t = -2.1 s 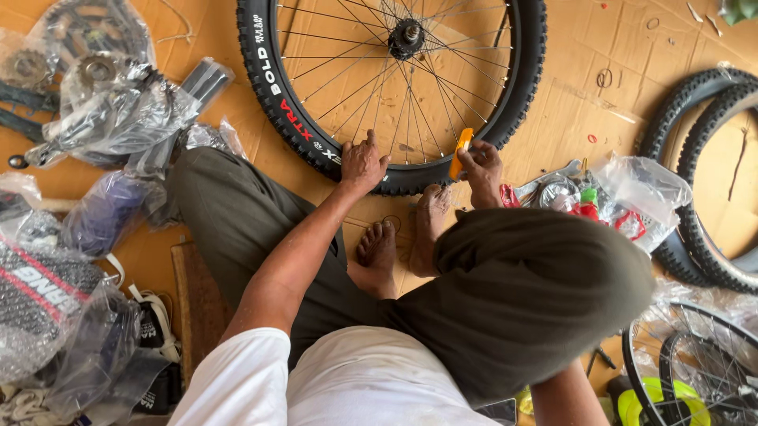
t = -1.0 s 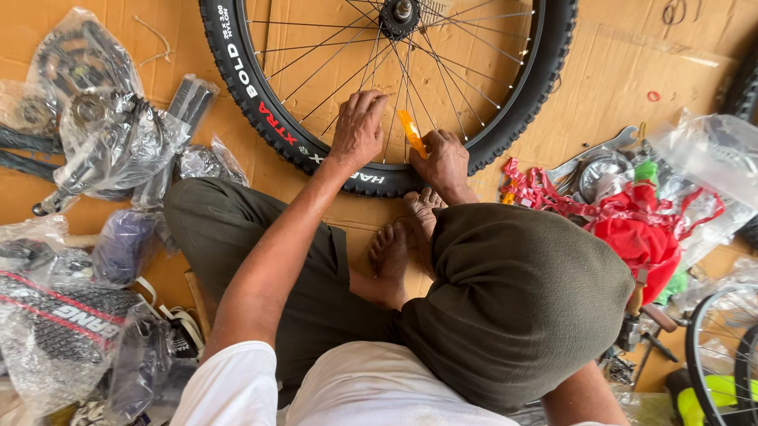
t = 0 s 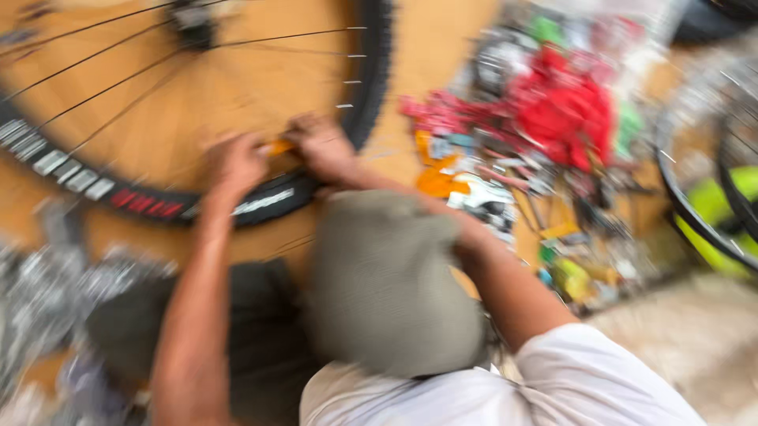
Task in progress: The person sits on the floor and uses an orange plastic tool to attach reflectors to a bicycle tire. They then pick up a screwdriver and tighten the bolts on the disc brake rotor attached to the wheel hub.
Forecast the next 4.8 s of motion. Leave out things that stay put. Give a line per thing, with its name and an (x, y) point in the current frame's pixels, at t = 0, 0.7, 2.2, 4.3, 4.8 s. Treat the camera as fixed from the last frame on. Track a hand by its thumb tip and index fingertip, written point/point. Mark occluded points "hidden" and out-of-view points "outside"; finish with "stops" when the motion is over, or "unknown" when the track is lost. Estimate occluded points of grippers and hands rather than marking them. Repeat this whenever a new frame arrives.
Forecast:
bicycle wheel with knobby black tire: (192, 21) (192, 21) (192, 21) (192, 21) (188, 53)
orange spoke reflector: (278, 147) (278, 141) (296, 146) hidden (287, 159)
left hand: (264, 150)/(260, 144) (268, 145)/(262, 142) (298, 156)/(293, 140) (302, 122)/(294, 117) (279, 155)/(268, 166)
right hand: (294, 154)/(287, 139) (439, 194)/(440, 181) (397, 152)/(397, 146) (292, 148)/(298, 140) (320, 97)/(329, 65)

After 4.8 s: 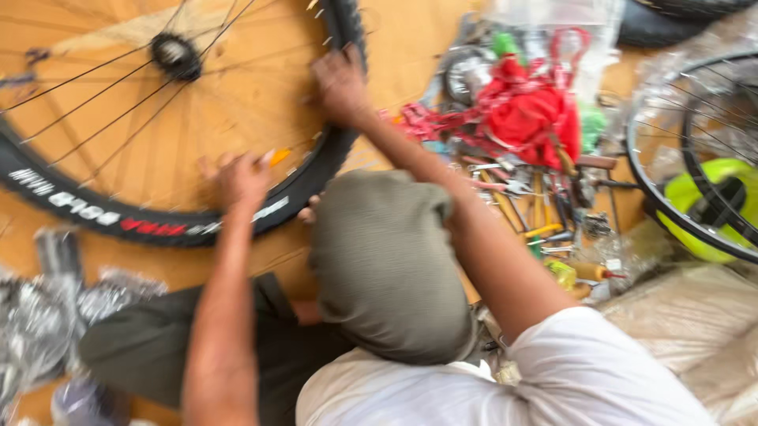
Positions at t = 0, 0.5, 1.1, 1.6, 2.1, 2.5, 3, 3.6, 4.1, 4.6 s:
bicycle wheel with knobby black tire: (176, 57) (214, 37) (202, 26) (218, 35) stops
orange spoke reflector: (275, 159) (126, 111) hidden hidden hidden hidden hidden hidden hidden hidden
orange spoke reflector: hidden hidden hidden (361, 141) (304, 147) (318, 163) (292, 129) (292, 142) (285, 141) (281, 143)
left hand: (268, 156)/(257, 167) (228, 151)/(198, 135) (250, 152)/(163, 126) (266, 155)/(240, 134) (313, 150)/(311, 144) (324, 166)/(319, 154) (268, 148)/(254, 125) (282, 149)/(274, 139) (284, 155)/(275, 139) (281, 158)/(272, 139)
right hand: (307, 99)/(316, 68) (412, 174)/(410, 161) (399, 187)/(402, 178) (362, 161)/(371, 154) (315, 164)/(308, 139) (331, 175)/(311, 152) (303, 141)/(301, 126) (298, 143)/(287, 133) (459, 159)/(456, 152) (441, 163)/(442, 155)

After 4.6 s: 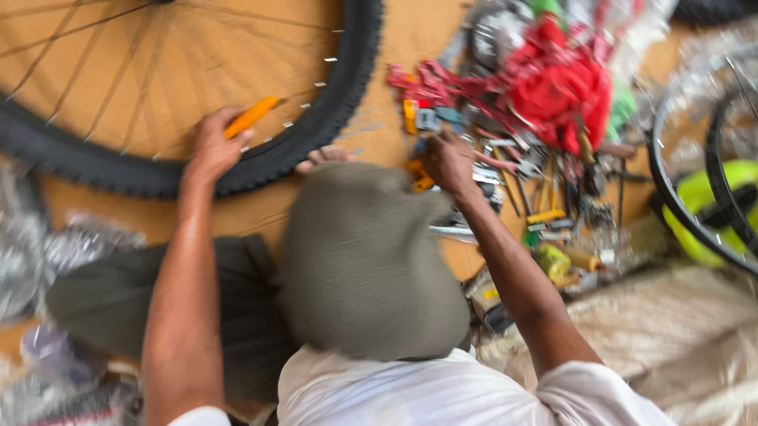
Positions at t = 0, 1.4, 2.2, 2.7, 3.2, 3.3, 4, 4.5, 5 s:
orange spoke reflector: (251, 116) (266, 118) (274, 113) (273, 113) (272, 113) (276, 119) (274, 114) (288, 104) (274, 95)
long black-handled slip-joint pliers: (579, 186) (579, 186) (579, 186) (579, 186) (579, 186) (579, 186) (579, 186) (592, 165) (580, 198)
left hand: (250, 132)/(241, 110) (279, 127)/(279, 110) (293, 116)/(284, 110) (268, 110)/(266, 110) (273, 122)/(267, 113) (275, 122)/(266, 115) (268, 121)/(261, 114) (276, 116)/(271, 112) (264, 105)/(259, 97)
right hand: (426, 153)/(429, 144) (276, 117)/(282, 105) (289, 109)/(294, 105) (270, 114)/(278, 105) (277, 121)/(275, 109) (278, 122)/(273, 108) (551, 208)/(557, 199) (584, 181)/(605, 172) (576, 202)/(571, 200)

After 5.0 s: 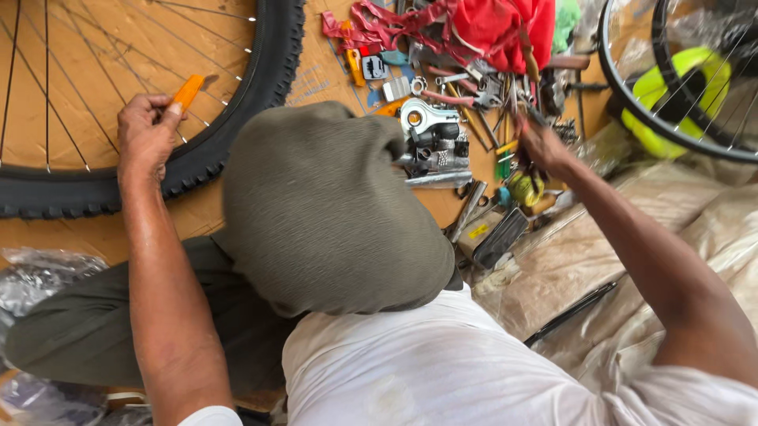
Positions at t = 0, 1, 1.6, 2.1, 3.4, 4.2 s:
bicycle wheel with knobby black tire: (71, 35) (71, 35) (71, 35) (71, 35) outside outside
orange spoke reflector: (185, 96) (231, 113) (230, 110) (232, 104) (173, 44) (173, 44)
long black-handled slip-joint pliers: (525, 128) (175, 35) (192, 54) (185, 38) (395, 9) (388, 32)
left hand: (178, 109)/(170, 102) (220, 121)/(211, 119) (216, 123)/(207, 116) (216, 122)/(206, 110) (277, 127)/(212, 80) outside
right hand: (520, 132)/(516, 131) (205, 66)/(164, 45) (211, 72)/(207, 59) (196, 67)/(195, 53) (393, 58)/(405, 15) (254, 171)/(239, 140)

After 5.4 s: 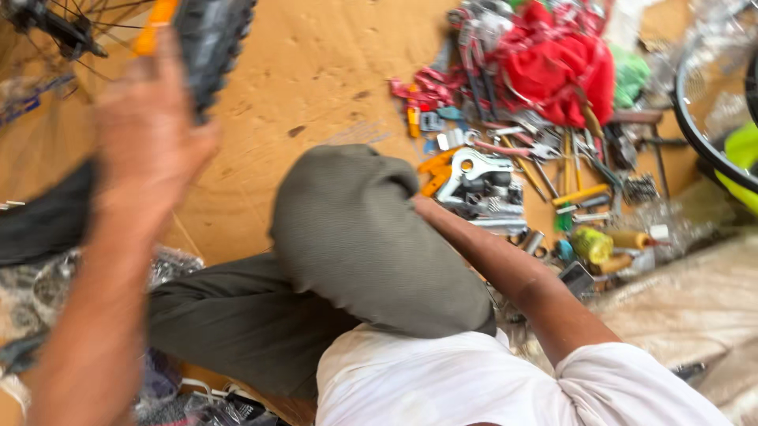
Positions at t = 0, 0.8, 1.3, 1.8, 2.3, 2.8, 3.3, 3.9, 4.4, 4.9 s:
bicycle wheel with knobby black tire: (65, 30) (165, 14) (159, 11) (164, 33) stops
silver disc brake rotor: hidden hidden outside outside outside outside outside (385, 46) (267, 113) (180, 39)
left hand: (204, 124)/(150, 27) (332, 140)/(291, 101) (336, 139)/(299, 108) (334, 137)/(301, 113) (334, 137)/(302, 110) (336, 137)/(305, 111) (336, 134)/(306, 108) (314, 109)/(319, 96) (200, 127)/(245, 121) (165, 64)/(156, 55)
right hand: (354, 193)/(350, 175) outside outside outside outside outside outside (440, 44)/(441, 45) (299, 84)/(299, 76) (351, 136)/(349, 128)

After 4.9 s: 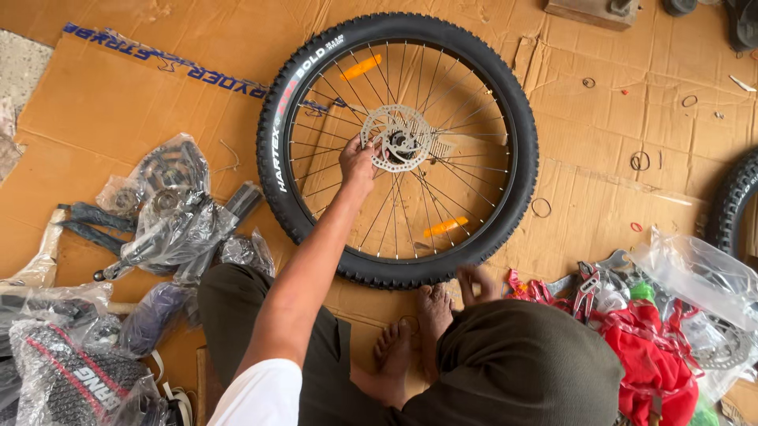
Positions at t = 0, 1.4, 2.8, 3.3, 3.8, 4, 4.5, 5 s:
silver disc brake rotor: (396, 137) hidden (417, 172) stops
small silver bolts: hidden hidden hidden hidden (553, 373) (478, 342) (463, 335) (470, 328)
left hand: (371, 141)/(370, 133) (428, 307)/(427, 306) (419, 293)/(426, 302) (403, 298)/(412, 311) (430, 301)/(442, 320) (451, 300)/(463, 322) (459, 296)/(474, 324) (460, 290)/(482, 324)
right hand: (456, 268)/(458, 262) (575, 396)/(576, 394) (541, 371)/(552, 365) (537, 366)/(539, 365) (548, 375)/(543, 374) (482, 358)/(488, 339) (551, 377)/(553, 370) (553, 377)/(554, 372)

